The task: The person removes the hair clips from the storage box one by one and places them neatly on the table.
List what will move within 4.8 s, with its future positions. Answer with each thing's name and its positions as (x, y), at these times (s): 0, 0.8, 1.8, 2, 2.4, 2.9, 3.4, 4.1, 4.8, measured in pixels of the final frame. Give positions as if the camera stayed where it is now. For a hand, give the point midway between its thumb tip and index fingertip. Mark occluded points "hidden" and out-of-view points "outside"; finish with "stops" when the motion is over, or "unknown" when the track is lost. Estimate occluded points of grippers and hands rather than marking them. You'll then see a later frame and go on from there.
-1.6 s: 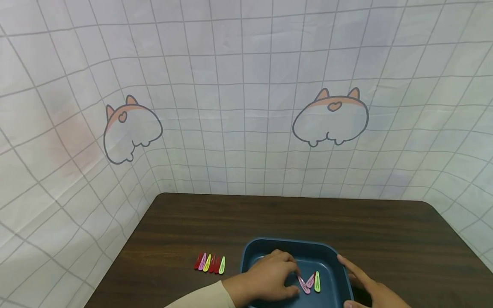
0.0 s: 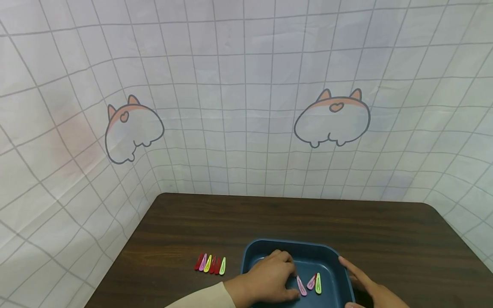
pink hair clip: (301, 287) (301, 285) (298, 282) (295, 278) (284, 270) (265, 257) (250, 249) (232, 245) (217, 250)
left hand: (295, 282) (300, 282) (298, 279) (296, 274) (285, 266) (266, 254) (251, 244) (234, 241) (220, 245)

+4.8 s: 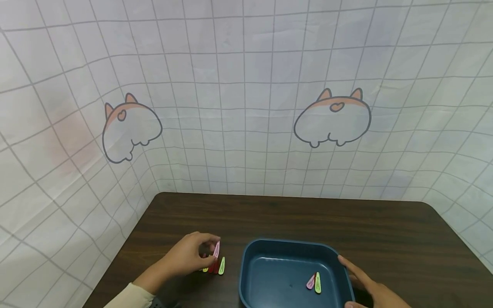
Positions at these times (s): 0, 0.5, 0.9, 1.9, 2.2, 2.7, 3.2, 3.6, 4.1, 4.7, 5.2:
pink hair clip: (216, 250) (207, 253) (199, 256) (193, 261) stops
left hand: (219, 245) (211, 249) (203, 250) (197, 256) (197, 256) (201, 246) (220, 240) (237, 242) (253, 246) (271, 253) (281, 259)

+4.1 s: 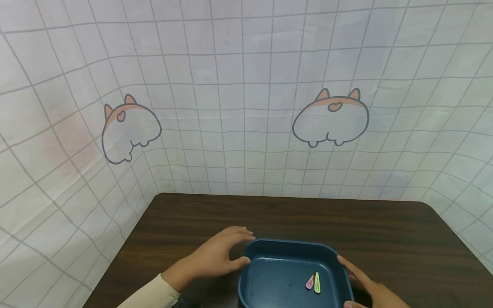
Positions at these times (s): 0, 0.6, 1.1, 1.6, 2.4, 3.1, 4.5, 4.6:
pink hair clip: (310, 282) (310, 282) (310, 282) (310, 282) (310, 282) (310, 283) (301, 288) (301, 288)
left hand: (252, 246) (269, 253) (280, 259) (293, 265) (304, 269) (304, 282) stops

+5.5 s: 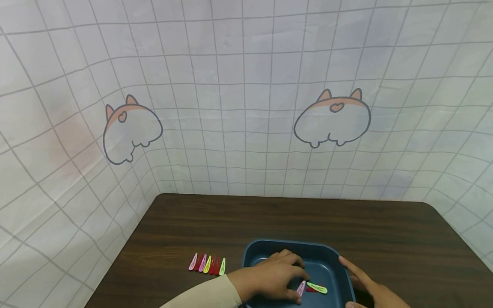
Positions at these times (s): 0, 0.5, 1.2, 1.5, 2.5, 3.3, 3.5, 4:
pink hair clip: (301, 289) (300, 283) (291, 270) (281, 263) (245, 247) (223, 251) (218, 253) (208, 257)
left hand: (303, 285) (302, 279) (293, 266) (284, 260) (248, 242) (227, 246) (223, 248) (213, 253)

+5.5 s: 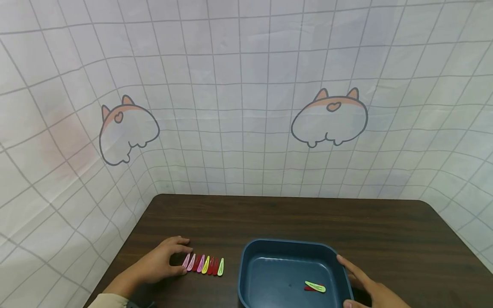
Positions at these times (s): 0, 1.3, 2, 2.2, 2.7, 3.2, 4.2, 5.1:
left hand: (192, 255) (204, 244) (223, 241) (228, 243) (241, 245) (253, 248) (277, 259) (293, 263)

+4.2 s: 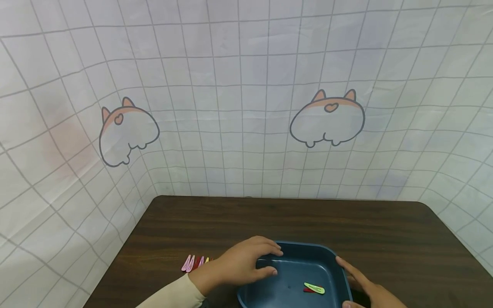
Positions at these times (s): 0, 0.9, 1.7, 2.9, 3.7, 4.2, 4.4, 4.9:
left hand: (277, 258) (293, 262) (304, 274) (299, 281) (301, 280) (307, 279) stops

